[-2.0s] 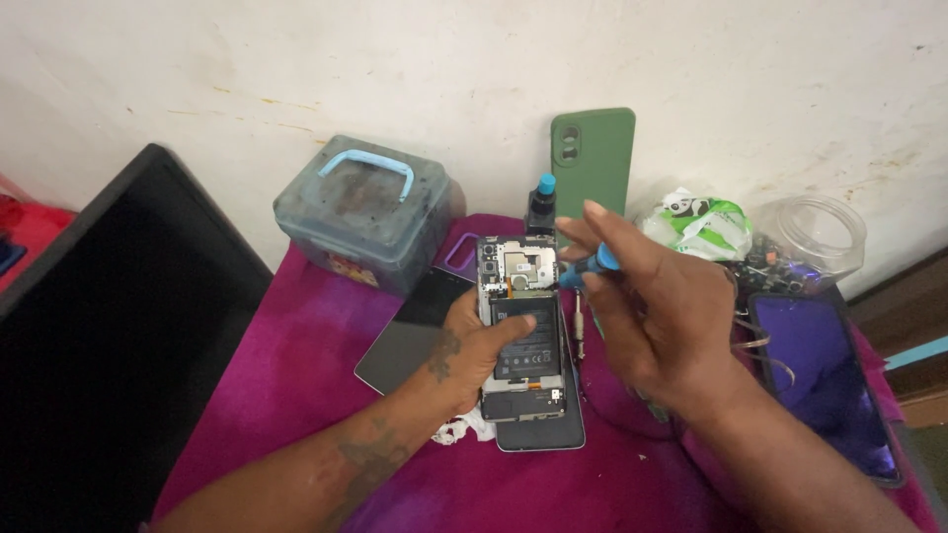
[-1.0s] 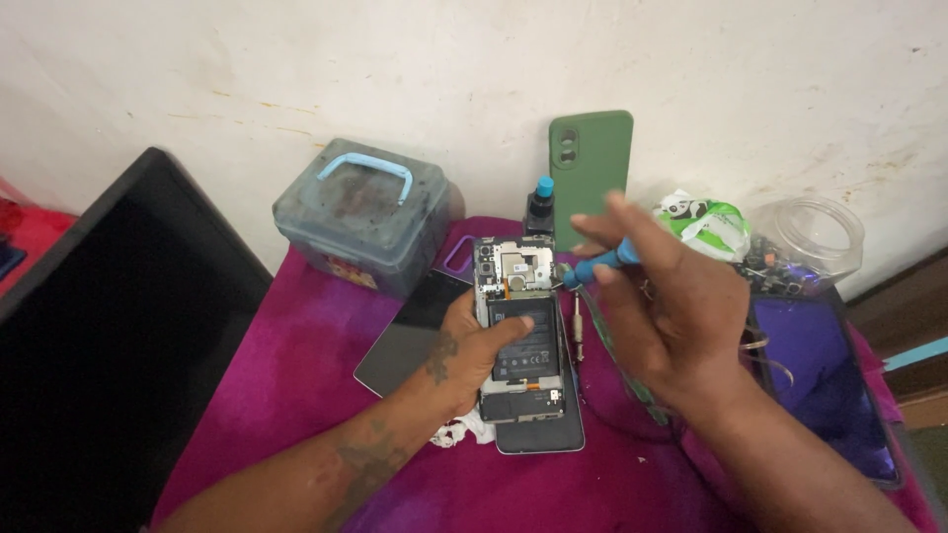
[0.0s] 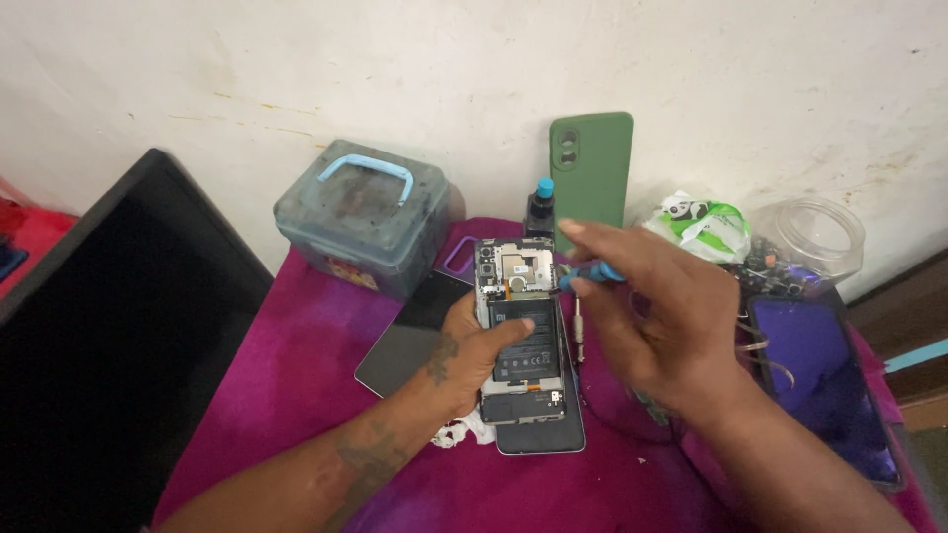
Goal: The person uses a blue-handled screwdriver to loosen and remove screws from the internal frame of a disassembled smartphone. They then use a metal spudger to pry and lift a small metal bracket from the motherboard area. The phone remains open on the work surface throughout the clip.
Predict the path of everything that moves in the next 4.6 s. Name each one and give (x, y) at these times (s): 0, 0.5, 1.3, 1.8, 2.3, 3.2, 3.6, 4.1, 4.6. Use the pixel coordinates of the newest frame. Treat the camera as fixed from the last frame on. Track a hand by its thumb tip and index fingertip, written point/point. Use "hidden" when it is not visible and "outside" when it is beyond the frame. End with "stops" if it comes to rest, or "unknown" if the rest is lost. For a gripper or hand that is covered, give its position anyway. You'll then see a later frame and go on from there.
blue-handled screwdriver: (584, 274) (590, 271) (593, 273) (592, 267) (593, 267) (592, 270) (595, 266) (601, 265) (591, 266)
right hand: (577, 275)/(572, 229) (598, 273)/(597, 209) (593, 264)/(602, 212) (596, 271)/(627, 186) (592, 260)/(610, 195) (592, 264)/(600, 213) (598, 268)/(628, 187) (601, 258)/(622, 190) (586, 261)/(587, 223)

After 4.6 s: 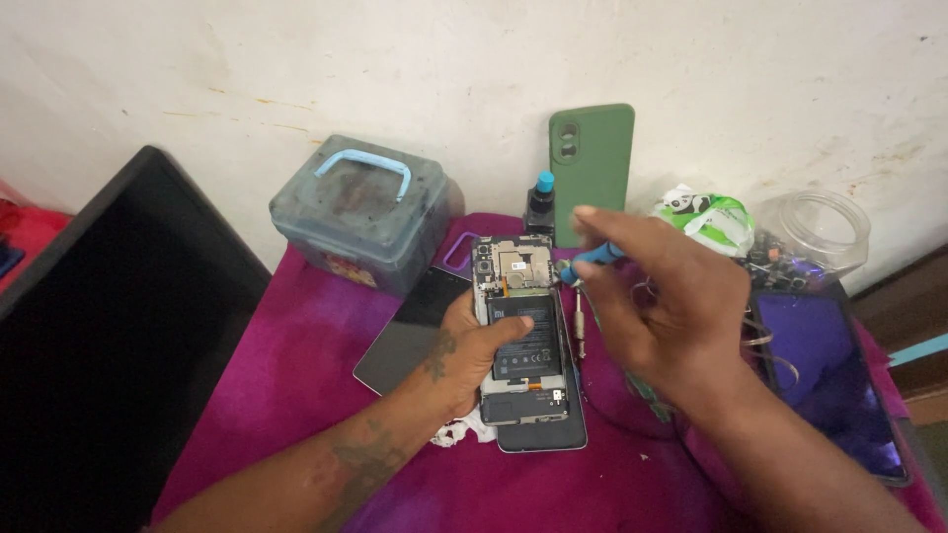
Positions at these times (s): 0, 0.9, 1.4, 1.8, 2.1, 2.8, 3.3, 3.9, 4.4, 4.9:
blue-handled screwdriver: (590, 262) (620, 248) (653, 225) (653, 227) (658, 228) (666, 228) (663, 230) stops
right hand: (585, 257)/(585, 219) (626, 244)/(674, 158) (672, 202)/(727, 121) (673, 194)/(714, 127) (676, 196)/(713, 130) (679, 197)/(710, 138) (673, 201)/(708, 141) (671, 203)/(702, 147) stops

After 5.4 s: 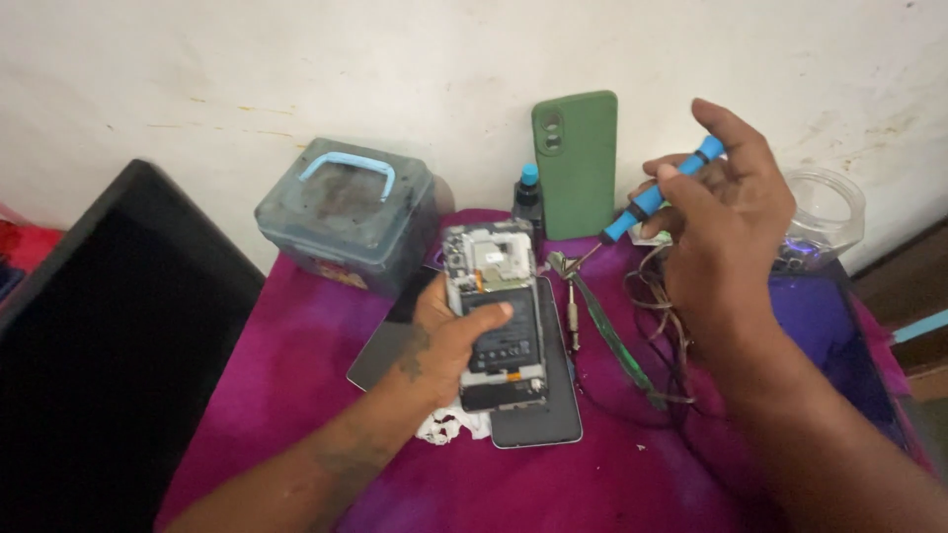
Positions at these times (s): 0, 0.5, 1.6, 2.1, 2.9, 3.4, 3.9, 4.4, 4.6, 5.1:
opened smartphone with exposed battery: (495, 314) (458, 287) (451, 291) stops
blue-handled screwdriver: (649, 203) (612, 288) (601, 370) stops
gray phone back cover: (554, 364) (554, 364) (529, 382) (520, 401) (531, 408) (546, 418) (556, 414) stops
left hand: (509, 312)/(494, 281) (479, 281)/(454, 246) (450, 274)/(441, 242) (444, 272)/(435, 239) stops
right hand: (667, 170)/(698, 110) (594, 255)/(578, 225) (567, 304)/(550, 291) (566, 312)/(552, 304) (561, 316)/(550, 311) (567, 322)/(561, 323) (572, 298)/(561, 293) (555, 301)/(539, 293) (554, 304)/(545, 295) (557, 307)/(557, 298)

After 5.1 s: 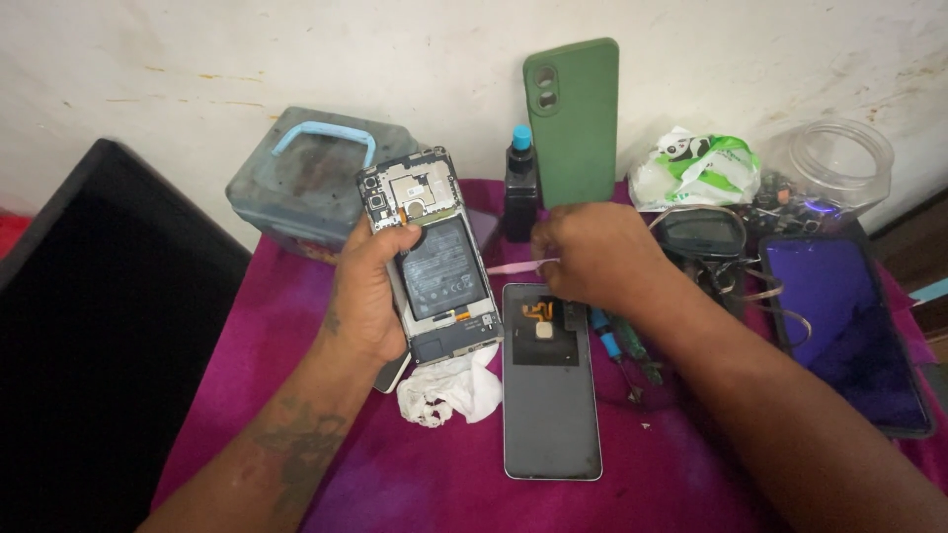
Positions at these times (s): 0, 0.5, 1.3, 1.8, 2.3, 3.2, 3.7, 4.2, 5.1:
metal tweezers: (524, 266) (533, 253) (511, 238) (494, 252) (477, 256) (483, 229) (488, 229) (489, 228) (479, 235)
left hand: (419, 233)/(412, 199) (421, 229)/(412, 196) (438, 241)/(422, 210) (450, 239)/(429, 213) (462, 243)/(437, 220) (450, 231)/(432, 216) (449, 231)/(431, 218) (452, 232)/(433, 217) (463, 239)/(439, 228)
right hand: (547, 268)/(547, 259) (575, 243)/(570, 237) (563, 250)/(560, 247) (535, 268)/(524, 262) (507, 280)/(493, 252) (518, 242)/(493, 222) (526, 242)/(501, 228) (534, 238)/(504, 239) (514, 243)/(494, 233)

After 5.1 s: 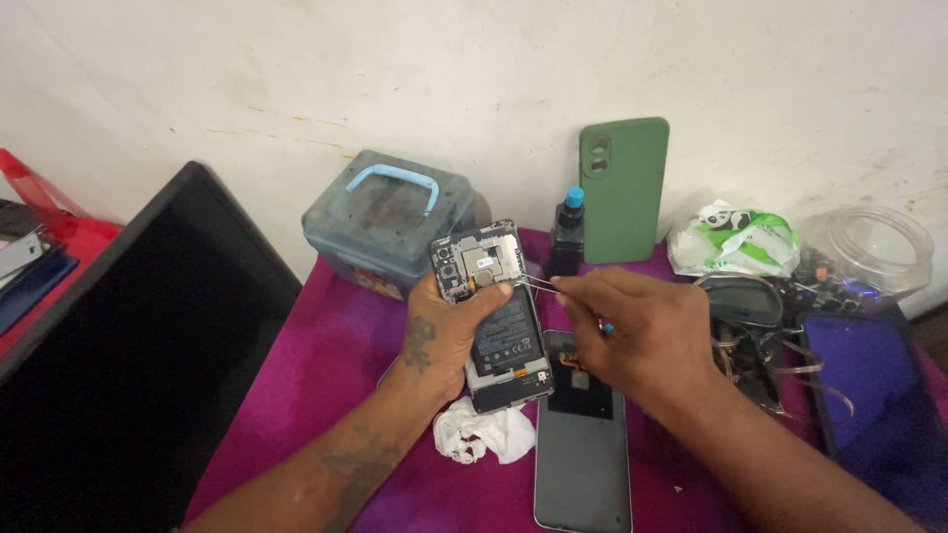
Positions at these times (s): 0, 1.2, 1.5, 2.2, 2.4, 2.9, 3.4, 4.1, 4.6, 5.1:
opened smartphone with exposed battery: (492, 315) (493, 322) (492, 324) (494, 328) (495, 329) (497, 331) (498, 332) (498, 332) (501, 335) (503, 340)
metal tweezers: (550, 286) (550, 293) (547, 294) (553, 300) stops
left hand: (520, 286)/(497, 273) (523, 287)/(500, 277) (524, 287)/(499, 280) (528, 292)/(504, 280) (526, 292)/(502, 280) (534, 296)/(492, 267) (533, 294)/(490, 265) (525, 293)/(487, 261) (532, 300)/(493, 264) (539, 301)/(505, 270)
right hand: (571, 295)/(554, 284) (567, 298)/(565, 293) (568, 301)/(556, 296) (567, 305)/(560, 296) (567, 306)/(562, 295) (570, 301)/(559, 306) (560, 296)/(558, 299) (556, 298)/(551, 308) (560, 306)/(562, 317) (560, 306)/(561, 313)

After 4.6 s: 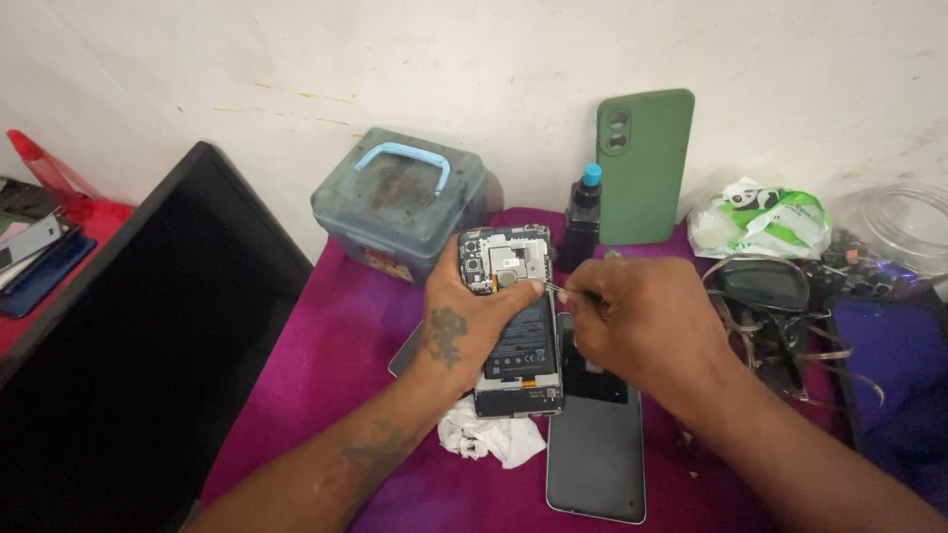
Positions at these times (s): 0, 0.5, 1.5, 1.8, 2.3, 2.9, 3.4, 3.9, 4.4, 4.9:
left hand: (545, 284)/(504, 246) (553, 285)/(517, 253) (549, 286)/(515, 257) (550, 296)/(520, 262) (555, 302)/(529, 263) (547, 288)/(518, 254) (546, 281)/(511, 252) stops

